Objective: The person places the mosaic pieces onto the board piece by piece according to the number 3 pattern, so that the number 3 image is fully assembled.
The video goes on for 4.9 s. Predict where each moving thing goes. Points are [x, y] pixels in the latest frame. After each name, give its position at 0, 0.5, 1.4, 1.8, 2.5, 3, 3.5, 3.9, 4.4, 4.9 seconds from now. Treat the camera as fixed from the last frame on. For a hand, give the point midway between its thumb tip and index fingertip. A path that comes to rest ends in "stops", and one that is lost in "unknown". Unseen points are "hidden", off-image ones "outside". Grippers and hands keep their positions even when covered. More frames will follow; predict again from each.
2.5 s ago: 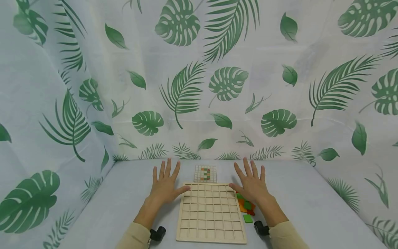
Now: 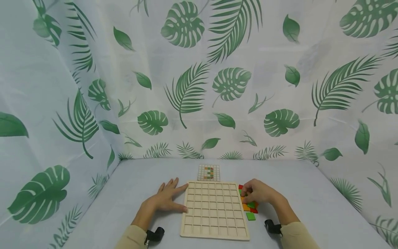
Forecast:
orange square tile: [244, 199] [243, 197] [228, 178] [219, 182] [210, 182] [206, 187] [206, 190] stops
right hand: [248, 199] [248, 195] [232, 179] [224, 182] [215, 182] [211, 187] [211, 190] stops

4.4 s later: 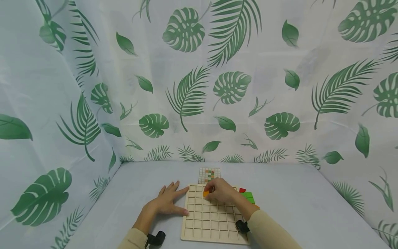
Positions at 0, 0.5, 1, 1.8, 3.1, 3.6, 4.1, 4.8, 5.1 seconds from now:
right hand: [211, 194] [210, 195] [211, 195] [211, 192] [238, 178] [244, 183] [247, 192] [248, 195] [248, 195]

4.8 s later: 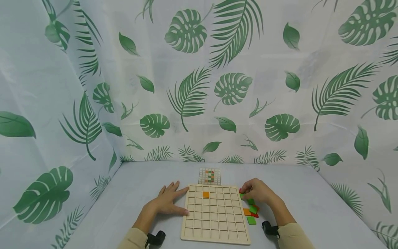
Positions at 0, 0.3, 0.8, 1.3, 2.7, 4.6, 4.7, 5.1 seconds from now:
green square tile: [243, 196] [243, 196] [243, 196] [243, 197] [233, 183] [215, 194] stops
right hand: [248, 196] [248, 196] [248, 197] [248, 198] [238, 182] [220, 195] stops

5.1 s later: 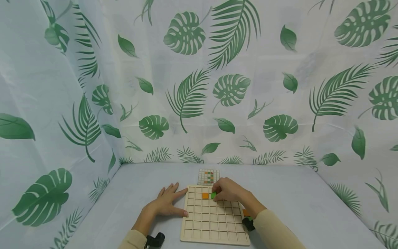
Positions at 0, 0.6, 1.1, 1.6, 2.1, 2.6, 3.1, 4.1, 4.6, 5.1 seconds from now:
right hand: [218, 196] [217, 197] [218, 196] [218, 197] [219, 198] [219, 187] [223, 184] [238, 181] [242, 184] [245, 190]

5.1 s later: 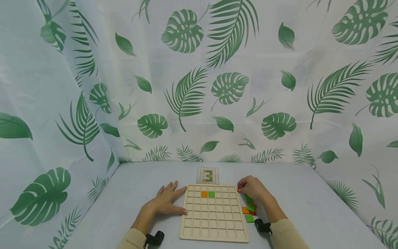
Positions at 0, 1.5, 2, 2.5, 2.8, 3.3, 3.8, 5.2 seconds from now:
red quarter-circle tile: [239, 190] [232, 176] [227, 178] [221, 179] [217, 180] [215, 183] [215, 186] [218, 194]
right hand: [244, 188] [236, 176] [232, 176] [226, 177] [223, 178] [220, 182] [220, 184] [223, 192]

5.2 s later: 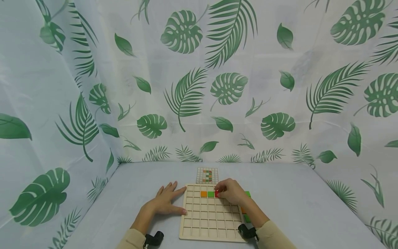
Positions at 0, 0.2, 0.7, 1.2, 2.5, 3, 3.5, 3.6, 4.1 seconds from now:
right hand: [222, 192] [223, 193] [222, 194] [223, 194] [231, 180] [236, 180] [241, 181] [241, 181] [245, 183]

